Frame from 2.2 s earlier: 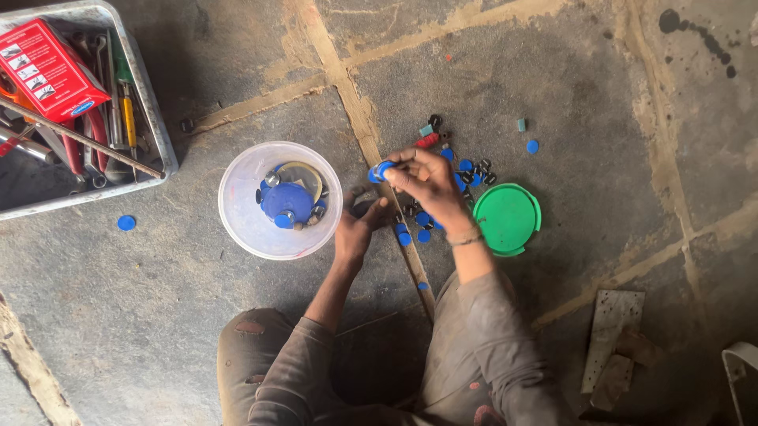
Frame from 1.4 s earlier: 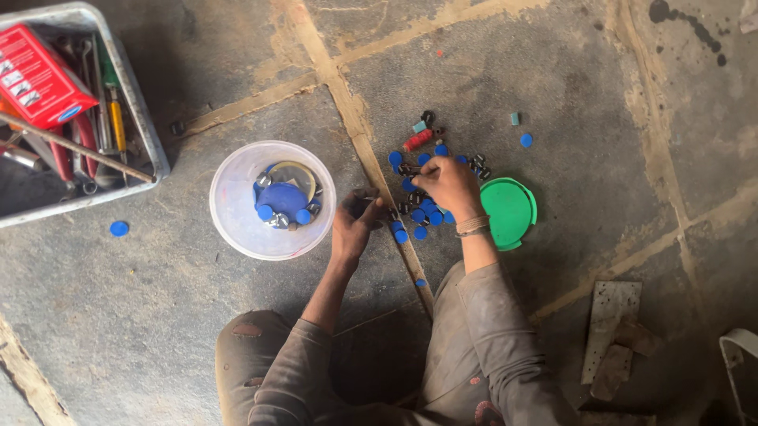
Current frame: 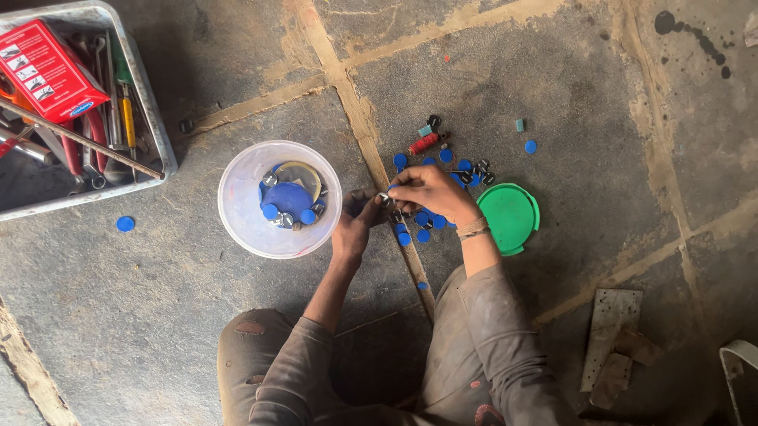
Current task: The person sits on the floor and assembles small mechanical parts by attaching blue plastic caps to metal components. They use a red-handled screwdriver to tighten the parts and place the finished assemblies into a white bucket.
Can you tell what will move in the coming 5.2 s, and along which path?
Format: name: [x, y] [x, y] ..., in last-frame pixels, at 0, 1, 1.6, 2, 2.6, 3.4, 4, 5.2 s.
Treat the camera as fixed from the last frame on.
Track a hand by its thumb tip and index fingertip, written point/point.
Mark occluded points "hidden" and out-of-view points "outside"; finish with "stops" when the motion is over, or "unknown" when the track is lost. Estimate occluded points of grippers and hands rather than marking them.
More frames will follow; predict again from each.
shiny round metal part: [385, 196] [376, 194] [319, 204] [286, 223] [286, 223] [286, 223] [286, 223] hidden
shiny round metal part: hidden hidden hidden hidden hidden [430, 203] [379, 181] [304, 212]
handful of dark metal parts: [356, 205] [352, 207] [356, 207] [360, 208] [362, 207] [365, 209] [368, 209] [373, 210]
left hand: [377, 200]/[374, 194] [371, 197]/[375, 194] [368, 209]/[365, 199] [381, 202]/[381, 199] [385, 203]/[385, 200] [390, 203]/[389, 200] [391, 207]/[390, 206] [395, 207]/[394, 204]
right hand: [394, 192]/[393, 190] [384, 197]/[380, 192] [352, 200]/[344, 187] [430, 215]/[438, 196] [414, 198]/[420, 190] [429, 214]/[437, 196] [382, 197]/[387, 181] [431, 199]/[448, 179]

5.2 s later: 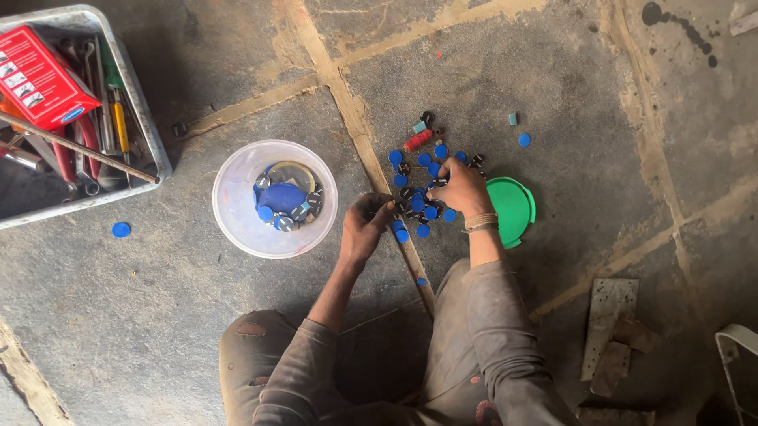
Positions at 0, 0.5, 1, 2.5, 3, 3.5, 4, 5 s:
dark round metal part: [435, 186] [399, 188] [387, 194] hidden hidden hidden hidden hidden
handful of dark metal parts: [370, 208] [366, 205] [361, 206] [359, 206] [353, 206] stops
left hand: [392, 205]/[390, 202] [390, 202]/[390, 193] [384, 203]/[381, 192] [384, 205]/[377, 193] [375, 200]/[368, 189] [372, 200]/[360, 190] [372, 202]/[357, 188] [377, 201]/[371, 193]
right hand: [428, 195]/[443, 175] [404, 192]/[402, 184] [398, 194]/[388, 186] [388, 195]/[387, 192] [394, 192]/[390, 190] [391, 191]/[386, 190] [381, 206]/[383, 200] [380, 190]/[377, 191]

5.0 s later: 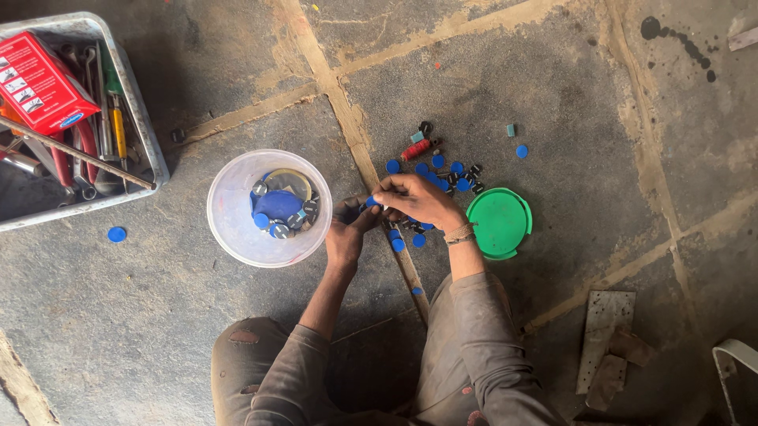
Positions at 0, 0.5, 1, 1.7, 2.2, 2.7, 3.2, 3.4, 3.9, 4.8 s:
blue-capped metal part: [372, 201] [388, 188] [373, 201] [373, 205] [381, 198] [370, 200] [346, 195] [286, 245] hidden hidden
blue-capped metal part: hidden hidden hidden hidden hidden hidden hidden [331, 221] [387, 180] [365, 197]
left hand: [374, 208]/[369, 201] [368, 209]/[367, 193] [372, 209]/[363, 200] [367, 211]/[361, 198] [370, 210]/[362, 200] [371, 205]/[372, 206] [363, 209]/[365, 207] [358, 213]/[360, 206] [364, 200]/[366, 201] [360, 203]/[361, 206]
right hand: [377, 197]/[374, 198] [388, 186]/[391, 187] [380, 200]/[376, 200] [380, 203]/[380, 200] [385, 200]/[384, 197] [379, 200]/[377, 195] [358, 195]/[351, 193] [312, 237]/[300, 215] [390, 181]/[378, 164] [377, 189]/[376, 192]

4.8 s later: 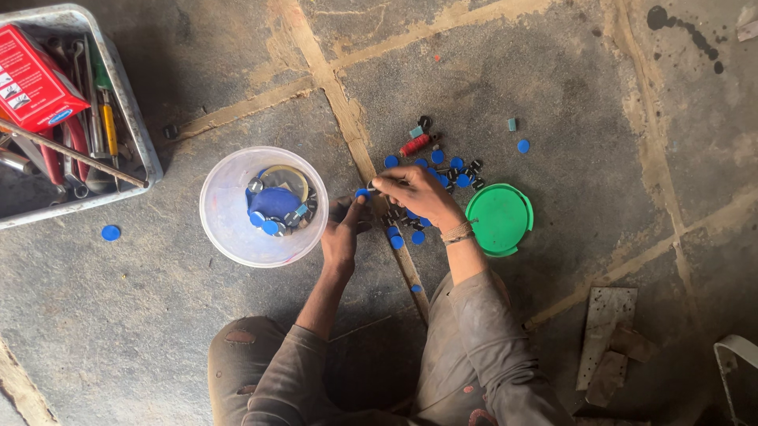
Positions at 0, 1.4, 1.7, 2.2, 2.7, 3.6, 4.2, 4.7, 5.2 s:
blue-capped metal part: [364, 193] [367, 192] [367, 194] [365, 192] [367, 196] [372, 180] [373, 192] [372, 190] [373, 172]
right hand: [375, 185]/[375, 188] [376, 191]/[376, 188] [376, 188]/[373, 183] [383, 182]/[371, 169] [374, 192]/[374, 187] [382, 182]/[381, 184] [379, 195]/[375, 193] [374, 195]/[372, 194] [377, 175]/[371, 170]

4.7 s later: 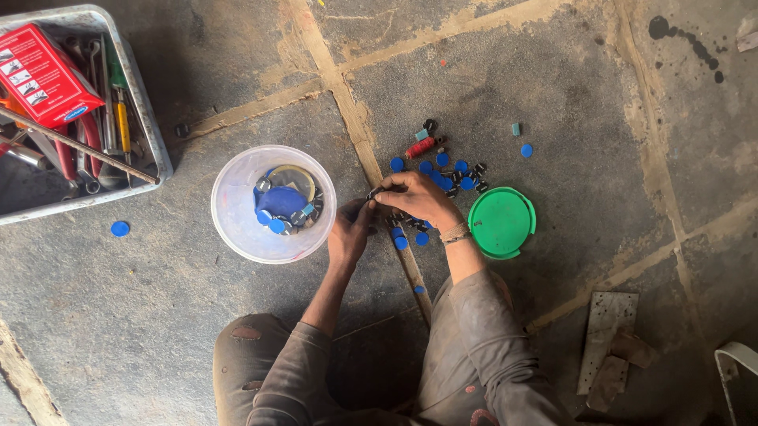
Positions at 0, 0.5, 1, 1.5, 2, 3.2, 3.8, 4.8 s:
red-handled screwdriver: [420, 147] [420, 147] [420, 147] [420, 147] [420, 147] [404, 158] [377, 192] [380, 189]
blue-capped metal part: [375, 193] [376, 174] [302, 219] [291, 226] stops
left hand: [371, 202]/[375, 204] [375, 204]/[373, 207] [350, 204]/[364, 201] [379, 204]/[380, 208] [382, 203]/[383, 206] [382, 200]/[380, 197] [365, 200]/[367, 190] [372, 200]/[368, 193]
right hand: [379, 197]/[376, 196] [382, 177]/[376, 172] [328, 221]/[323, 208] [421, 173]/[422, 166] [419, 178]/[424, 176] [401, 170]/[415, 157] [430, 142]/[427, 125] [433, 139]/[436, 134]

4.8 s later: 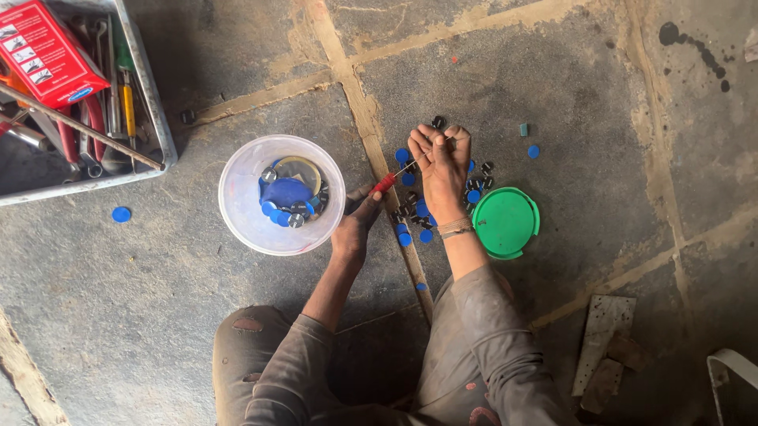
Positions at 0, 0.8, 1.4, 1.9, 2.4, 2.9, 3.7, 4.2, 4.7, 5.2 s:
red-handled screwdriver: [384, 185] [384, 182] [382, 187] [381, 180] [385, 160] [267, 206] stops
blue-capped metal part: hidden hidden hidden hidden hidden [409, 179] [409, 180] [381, 193] [361, 193] [383, 191]
left hand: [376, 196]/[372, 189] [378, 199]/[371, 192] [378, 204]/[371, 195] [375, 196]/[361, 190] [365, 188]/[372, 187] [380, 195]/[385, 199] [382, 196]/[385, 198] [378, 194]/[379, 193] [356, 195]/[358, 196] [379, 197]/[382, 198]
right hand: [440, 137]/[443, 131] [431, 144]/[435, 140] [420, 146]/[425, 142] [414, 145]/[436, 128] [402, 153]/[407, 125] [409, 149]/[405, 141] [404, 175]/[414, 166] [390, 208]/[392, 197] [396, 198]/[394, 191] [393, 194]/[391, 186]

